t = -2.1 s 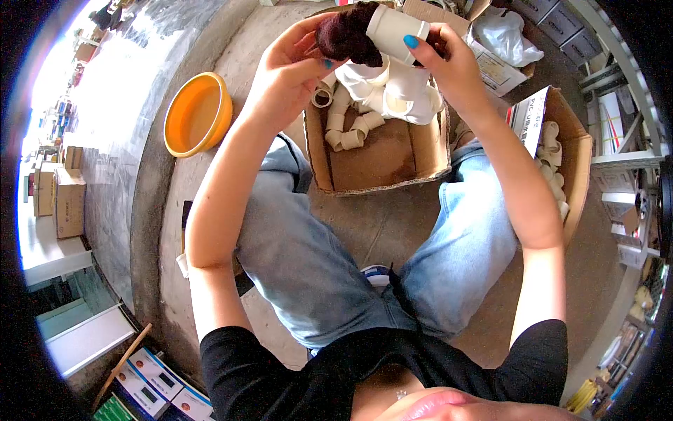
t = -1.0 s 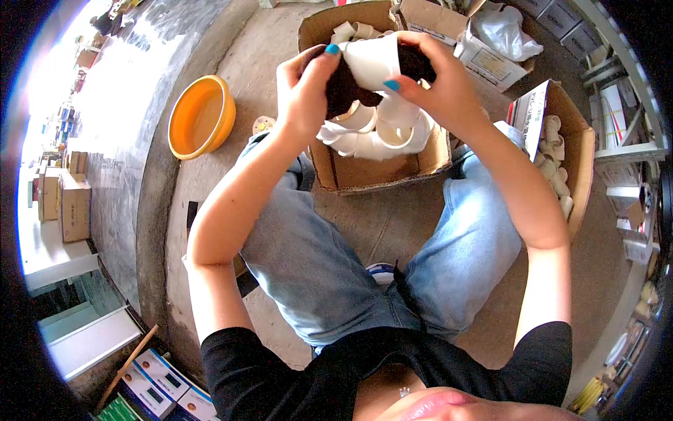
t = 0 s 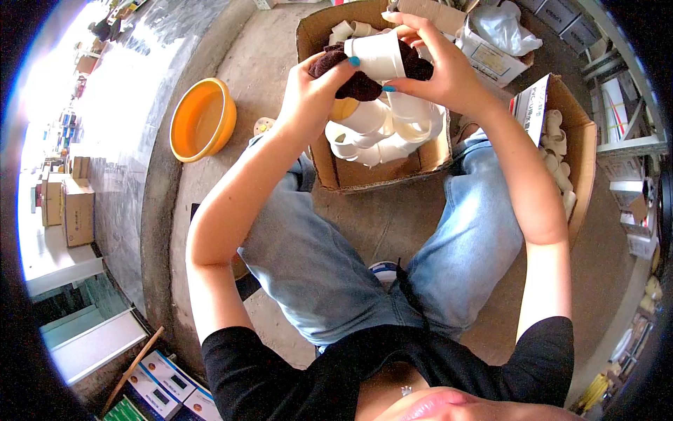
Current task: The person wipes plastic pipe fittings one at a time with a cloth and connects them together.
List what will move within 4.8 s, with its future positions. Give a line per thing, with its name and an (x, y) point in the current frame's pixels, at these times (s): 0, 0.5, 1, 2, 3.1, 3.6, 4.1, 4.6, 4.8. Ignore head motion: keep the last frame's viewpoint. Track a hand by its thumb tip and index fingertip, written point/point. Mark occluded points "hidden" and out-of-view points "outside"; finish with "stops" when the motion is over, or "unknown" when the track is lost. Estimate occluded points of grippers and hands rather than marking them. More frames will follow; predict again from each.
dark maroon cloth: (347, 76) (353, 72) (342, 68) (339, 64) (332, 58) (335, 54) (327, 46) (290, 61) (300, 74)
strung bunch of white pipe fittings: (383, 103) (389, 100) (387, 90) (375, 105) (370, 100) (374, 104) (383, 81) (402, 82) (403, 79)
left hand: (355, 63)/(356, 61) (376, 85)/(362, 63) (370, 80)/(360, 61) (361, 80)/(351, 55) (351, 56)/(352, 60) (336, 42)/(344, 47) (307, 56)/(295, 38) (263, 56)/(259, 40) (307, 76)/(315, 59)
right hand: (388, 81)/(387, 22) (404, 39)/(400, 64) (394, 62)/(398, 53) (389, 33)/(379, 53) (374, 87)/(372, 26) (389, 42)/(372, 51) (411, 37)/(392, 42) (447, 27)/(411, 37) (454, 24)/(419, 32)

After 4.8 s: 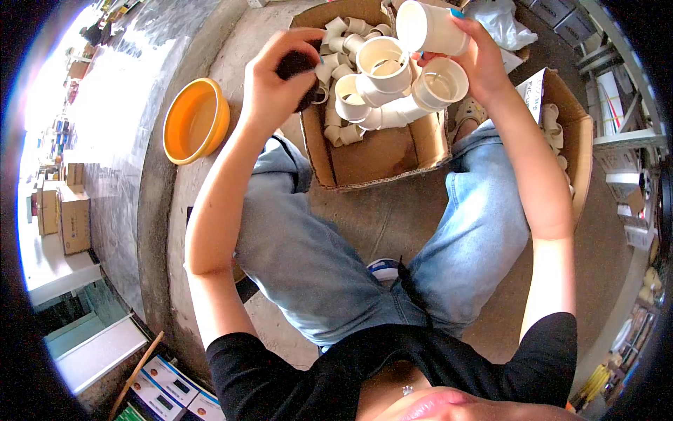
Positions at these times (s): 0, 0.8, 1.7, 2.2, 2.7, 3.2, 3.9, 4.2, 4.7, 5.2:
dark maroon cloth: (299, 69) (336, 105) (322, 95) (307, 86) (356, 37) (347, 44) (345, 58) (350, 60) (335, 73) (349, 70)
strung bunch of white pipe fittings: (405, 74) (397, 87) (389, 95) (394, 89) (396, 99) (379, 97) (378, 98) (378, 114) (376, 97) (374, 110)
left hand: (306, 72)/(314, 54) (355, 79)/(355, 76) (313, 37)/(318, 45) (295, 43)/(295, 61) (379, 100)/(365, 82) (371, 51)/(343, 36) (366, 56)/(376, 53) (385, 82)/(363, 58) (350, 55)/(368, 50) (376, 75)/(364, 59)
right hand: (457, 19)/(420, 26) (429, 30)/(401, 39) (389, 80)/(380, 47) (395, 59)/(395, 38) (382, 79)/(386, 39) (372, 85)/(369, 30) (386, 93)/(380, 25) (377, 101)/(363, 49) (386, 89)/(371, 35) (367, 109)/(363, 64)

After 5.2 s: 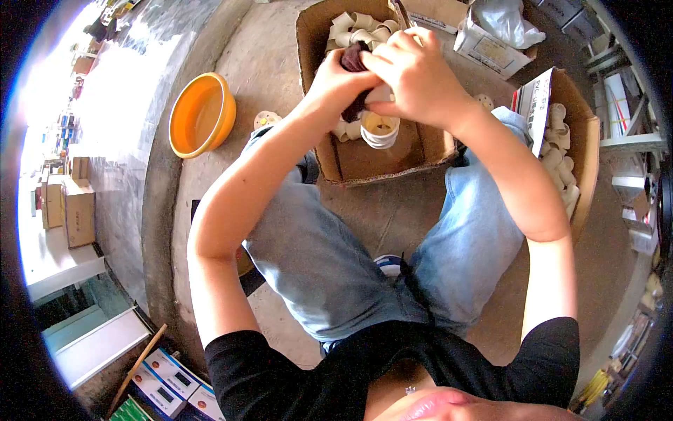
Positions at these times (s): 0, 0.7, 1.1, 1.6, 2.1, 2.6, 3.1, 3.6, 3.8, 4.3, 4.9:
dark maroon cloth: (354, 65) (336, 82) (324, 66) (332, 74) (332, 69) (330, 72) (353, 84) (337, 81) (337, 82) (352, 48) (347, 69)
strung bunch of white pipe fittings: (379, 105) (363, 105) (358, 94) (359, 103) (367, 101) (364, 96) (369, 115) (374, 102) (382, 100) (375, 101) (370, 110)
left hand: (381, 70)/(369, 55) (363, 62)/(367, 59) (347, 50)/(354, 41) (354, 49)/(365, 50) (360, 61)/(364, 47) (330, 29)/(363, 40) (345, 37)/(370, 54) (312, 30)/(374, 38) (312, 30)/(379, 40) (373, 42)/(350, 34) (332, 79)/(360, 54)
right hand: (371, 104)/(367, 59) (362, 99)/(354, 53) (354, 86)/(348, 32) (361, 99)/(359, 46) (355, 99)/(347, 35) (377, 82)/(373, 32) (355, 110)/(351, 63) (353, 99)/(343, 53) (363, 113)/(356, 55) (396, 89)/(382, 47) (389, 102)/(381, 36)

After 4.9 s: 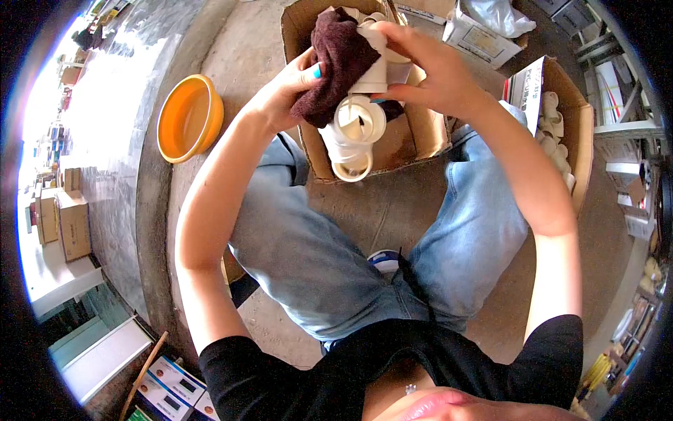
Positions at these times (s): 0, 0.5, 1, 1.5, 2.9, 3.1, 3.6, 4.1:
dark maroon cloth: (334, 63) (343, 60) (318, 56) (340, 66) (346, 52) (345, 53) (321, 67) (344, 72)
strung bunch of white pipe fittings: (360, 105) (368, 118) (367, 92) (371, 105) (374, 104) (367, 115) (372, 98) (372, 101)
left hand: (318, 74)/(347, 47) (367, 80)/(351, 49) (330, 40)/(359, 33) (361, 50)/(362, 39) (376, 64)/(370, 44) (374, 70)/(352, 48) (327, 40)/(357, 38) (367, 60)/(365, 48)
right hand: (379, 96)/(369, 27) (367, 105)/(356, 63) (378, 82)/(370, 20) (357, 85)/(351, 40) (386, 93)/(374, 33) (381, 102)/(372, 64) (371, 88)/(362, 25) (358, 93)/(348, 42)

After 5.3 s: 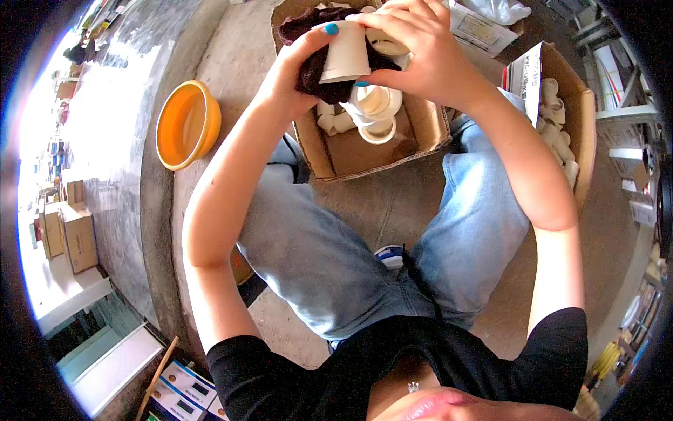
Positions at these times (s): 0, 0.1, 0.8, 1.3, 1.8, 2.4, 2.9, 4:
dark maroon cloth: (311, 58) (319, 57) (334, 75) (327, 66) (322, 60) (323, 55) (337, 53) (332, 64)
strung bunch of white pipe fittings: (364, 84) (365, 91) (369, 106) (370, 107) (384, 64) (389, 76) (384, 61) (386, 77)
left hand: (323, 27)/(348, 28) (341, 35)/(355, 35) (350, 50)/(372, 54) (316, 23)/(360, 25) (313, 68)/(319, 42) (290, 33)/(311, 11) (339, 52)/(302, 8) (334, 69)/(348, 31)
right hand: (365, 78)/(358, 14) (369, 82)/(364, 20) (371, 92)/(361, 43) (381, 98)/(361, 46) (399, 50)/outside (399, 54)/(404, 8) (384, 58)/(386, 9) (385, 59)/(390, 3)

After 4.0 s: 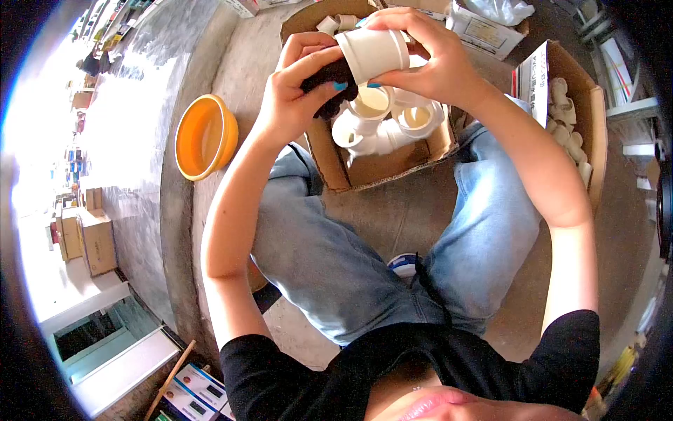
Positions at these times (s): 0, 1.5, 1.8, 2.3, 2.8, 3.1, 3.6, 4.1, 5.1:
dark maroon cloth: (330, 84) (328, 75) (332, 80) (317, 73) (311, 75) (323, 70) (316, 81) (316, 72) (317, 83)
strung bunch of white pipe fittings: (379, 95) (374, 88) (375, 113) (362, 84) (361, 95) (366, 85) (356, 83) (356, 108) (355, 100)
left hand: (333, 89)/(342, 52) (333, 82)/(340, 61) (344, 85)/(350, 65) (329, 70)/(327, 56) (327, 71)/(323, 54) (335, 69)/(332, 58) (329, 66)/(327, 59) (328, 71)/(323, 59) (329, 79)/(323, 66)
right hand: (377, 77)/(375, 22) (384, 82)/(374, 36) (376, 54)/(380, 63) (381, 85)/(365, 25) (377, 84)/(363, 30) (379, 65)/(380, 61) (384, 84)/(370, 21) (377, 62)/(377, 28) (373, 85)/(365, 28)

